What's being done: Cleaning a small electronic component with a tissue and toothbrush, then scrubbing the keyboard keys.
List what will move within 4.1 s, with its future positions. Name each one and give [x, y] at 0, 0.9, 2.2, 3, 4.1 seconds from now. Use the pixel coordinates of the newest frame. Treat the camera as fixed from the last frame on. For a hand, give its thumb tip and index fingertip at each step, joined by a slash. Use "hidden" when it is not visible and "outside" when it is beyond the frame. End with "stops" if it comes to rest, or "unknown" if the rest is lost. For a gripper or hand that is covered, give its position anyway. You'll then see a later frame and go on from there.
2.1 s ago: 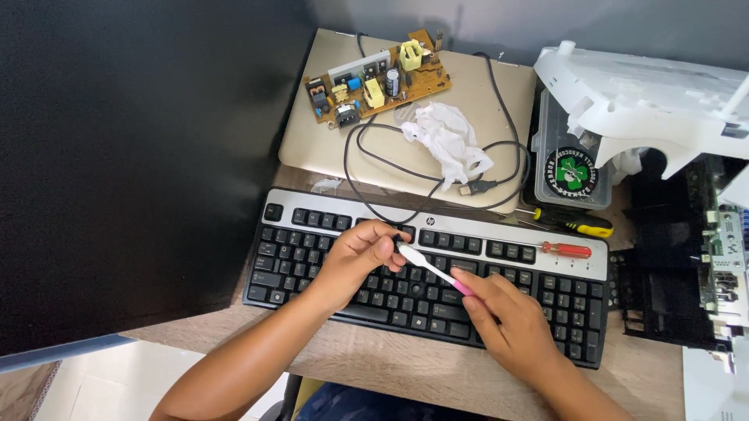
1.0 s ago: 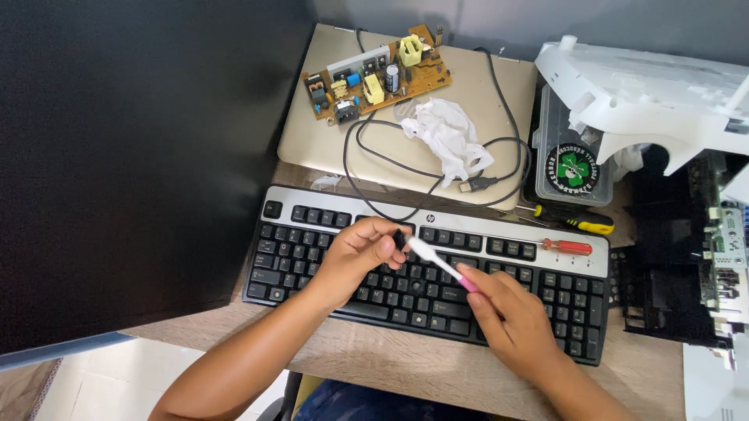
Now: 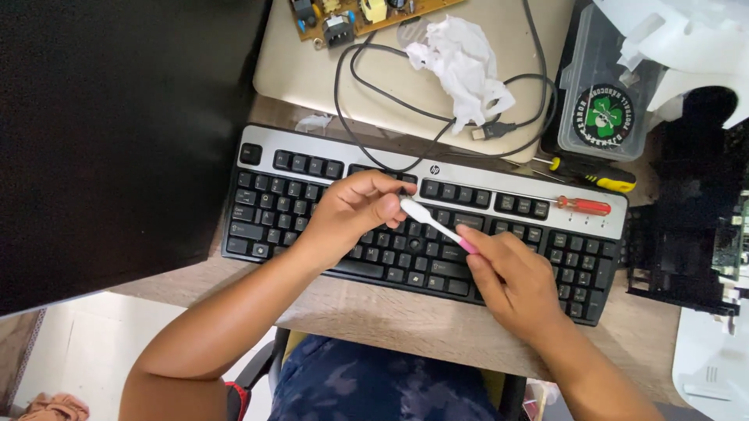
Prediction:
white and pink toothbrush: [466, 244] [469, 244] [471, 246] [467, 244] [480, 233]
left hand: [397, 199]/[409, 193] [400, 201]/[416, 203] [391, 194]/[412, 208] [401, 203]/[417, 181] [398, 207]/[396, 184]
right hand: [475, 256]/[464, 228] [479, 255]/[466, 227] [478, 263]/[467, 229] [474, 258]/[461, 227] [485, 252]/[478, 215]

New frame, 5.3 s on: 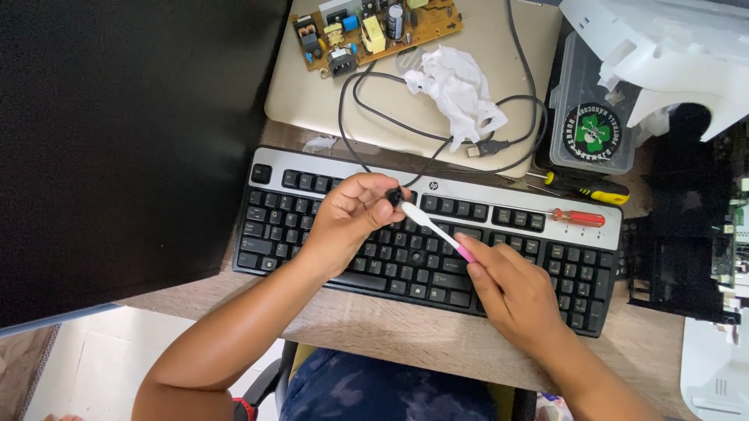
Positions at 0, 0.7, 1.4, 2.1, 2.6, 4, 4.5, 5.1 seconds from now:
white and pink toothbrush: [463, 253] [501, 209] [478, 216] stops
small black keycap: [394, 196] [399, 197] [397, 208] [400, 205] [467, 150] [560, 138] [614, 68] hidden
crumpled white tissue: [456, 91] [456, 91] [456, 91] [438, 80] [544, 61] [583, 100] [560, 122] [552, 127]
left hand: [390, 208]/[396, 187] [392, 205]/[401, 183] [387, 213]/[405, 191] [392, 210]/[406, 188] [458, 169]/[467, 126] [558, 168]/[564, 116] [527, 159]/[557, 141] [526, 158]/[561, 115]
right hand: [474, 266]/[461, 235] [519, 230]/[508, 196] [491, 236]/[481, 217] [441, 110]/[452, 75] [545, 100]/[564, 83] [568, 160]/[577, 133] [575, 122]/[611, 118] [594, 121]/[582, 116]

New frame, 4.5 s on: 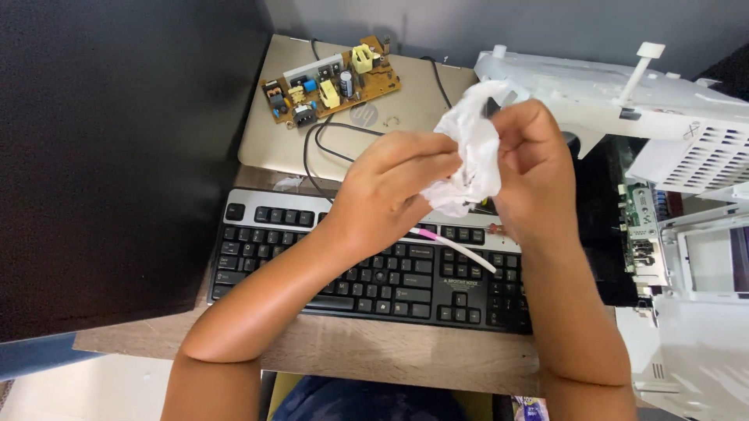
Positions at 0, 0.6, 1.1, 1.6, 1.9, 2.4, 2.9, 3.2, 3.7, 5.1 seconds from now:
small black keycap: [489, 109] hidden hidden hidden hidden hidden [443, 138] [450, 154] [453, 158] [452, 148]
crumpled white tissue: [470, 150] [465, 154] [455, 164] [459, 175] [455, 170] [458, 170] [488, 175] [476, 155] [475, 139] [481, 155]
left hand: [444, 175]/[457, 158] [442, 173]/[455, 140] [443, 163]/[447, 137] [452, 185]/[444, 164] [444, 189]/[437, 178] [449, 166]/[448, 146] [428, 143]/[446, 123] [443, 162]/[458, 135] [450, 172]/[456, 147] [438, 157]/[454, 128]
right hand: [473, 146]/[494, 142] [484, 144]/[476, 141] [490, 161]/[473, 145] [479, 156]/[472, 160] [473, 161]/[465, 157] [470, 159]/[471, 163] [529, 150]/[504, 141] [505, 151]/[485, 137] [474, 157]/[475, 160] [503, 147]/[504, 138]

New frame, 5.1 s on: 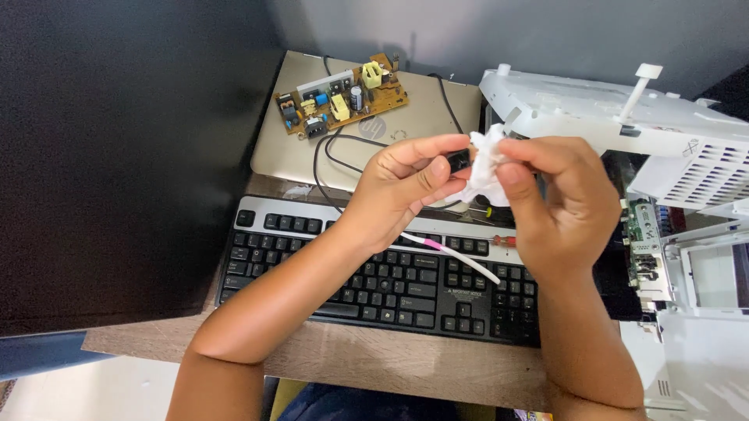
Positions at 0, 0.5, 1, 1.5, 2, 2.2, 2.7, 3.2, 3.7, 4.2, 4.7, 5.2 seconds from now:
small black keycap: [459, 160] [461, 162] [463, 163] [472, 182] [469, 182] [466, 178] [461, 178] [456, 179] [459, 176] [462, 174] [450, 155] [439, 138]
crumpled white tissue: [487, 167] [482, 173] [495, 169] [477, 190] [462, 216] [458, 212] [467, 197] [483, 181] [456, 199] [474, 201] [462, 202] [451, 121]
left hand: [445, 168]/[461, 141] [463, 187]/[477, 169] [446, 170]/[459, 149] [461, 184]/[464, 162] [478, 197]/[475, 158] [475, 193]/[475, 158] [459, 172]/[451, 174] [466, 182]/[454, 166] [462, 186]/[466, 169] [468, 186]/[468, 156] [464, 185]/[470, 168] [424, 125]/[451, 149]
right hand: [508, 160]/[509, 151] [495, 172]/[495, 168] [519, 158]/[519, 155] [497, 169]/[491, 168] [468, 192]/[455, 170] [464, 188]/[452, 172] [461, 193]/[475, 176] [517, 162]/[501, 186] [465, 177]/[463, 163] [516, 155]/[474, 160] [469, 184]/[465, 169] [483, 151]/[483, 123]

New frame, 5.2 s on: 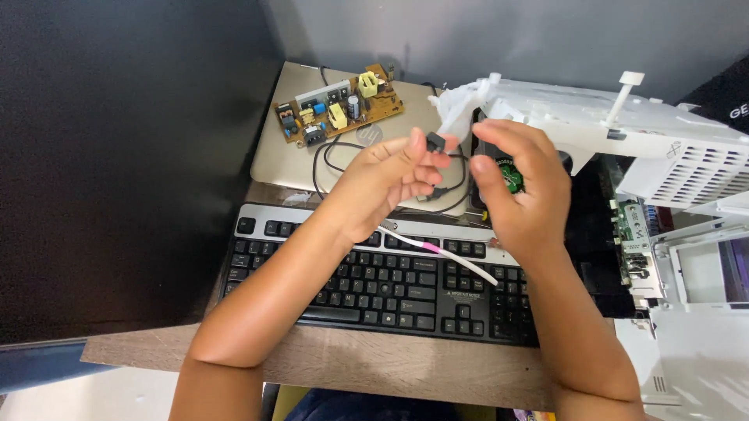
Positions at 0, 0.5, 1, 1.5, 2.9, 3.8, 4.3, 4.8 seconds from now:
small black keycap: [435, 143] [456, 181] [463, 190] [462, 185] [378, 287] hidden hidden hidden
red-handled screwdriver: [495, 243] [495, 243] [495, 243] [495, 243] [495, 243] [495, 243] [510, 246] [526, 249]
left hand: [421, 131]/[447, 153] [447, 167]/[467, 180] [452, 176]/[466, 179] [450, 177]/[467, 172] [359, 315]/[364, 283] [387, 334]/[379, 294] [372, 347]/[373, 308] [389, 347]/[375, 308]
right hand: [478, 154]/[478, 128] [454, 192]/[458, 165] [449, 194]/[472, 177] [458, 192]/[491, 175] [381, 290]/[380, 282] [394, 303]/[386, 285] [489, 245]/[482, 231] [524, 251]/[517, 241]

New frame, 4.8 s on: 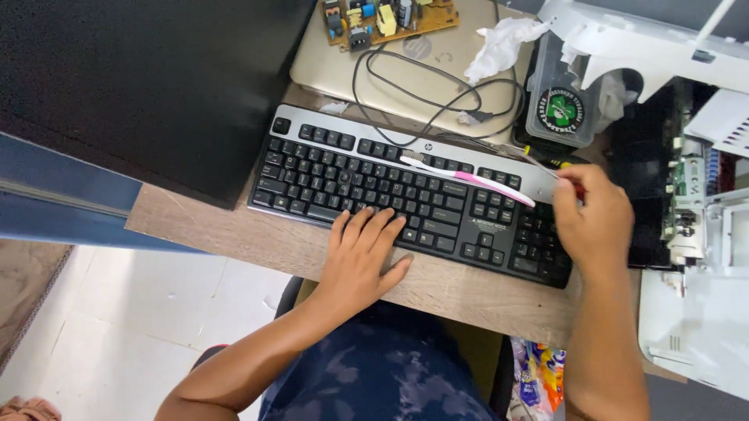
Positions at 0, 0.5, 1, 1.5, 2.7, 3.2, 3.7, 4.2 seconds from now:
red-handled screwdriver: [569, 182] [486, 258] [454, 241] [442, 260] [439, 258] [509, 244] [521, 239] [512, 242]
left hand: [409, 259]/[401, 219] [405, 258]/[400, 221] [404, 255]/[400, 218] [412, 221]/[426, 189] [406, 217]/[424, 188] [410, 218]/[422, 182] [411, 219]/[421, 180] [410, 209]/[424, 182]
right hand: [566, 185]/[559, 176] [508, 287]/[486, 257] [467, 266]/[459, 251] [451, 292]/[441, 253] [452, 283]/[440, 250] [420, 215]/[422, 209] [437, 213]/[424, 212] [440, 215]/[422, 211]

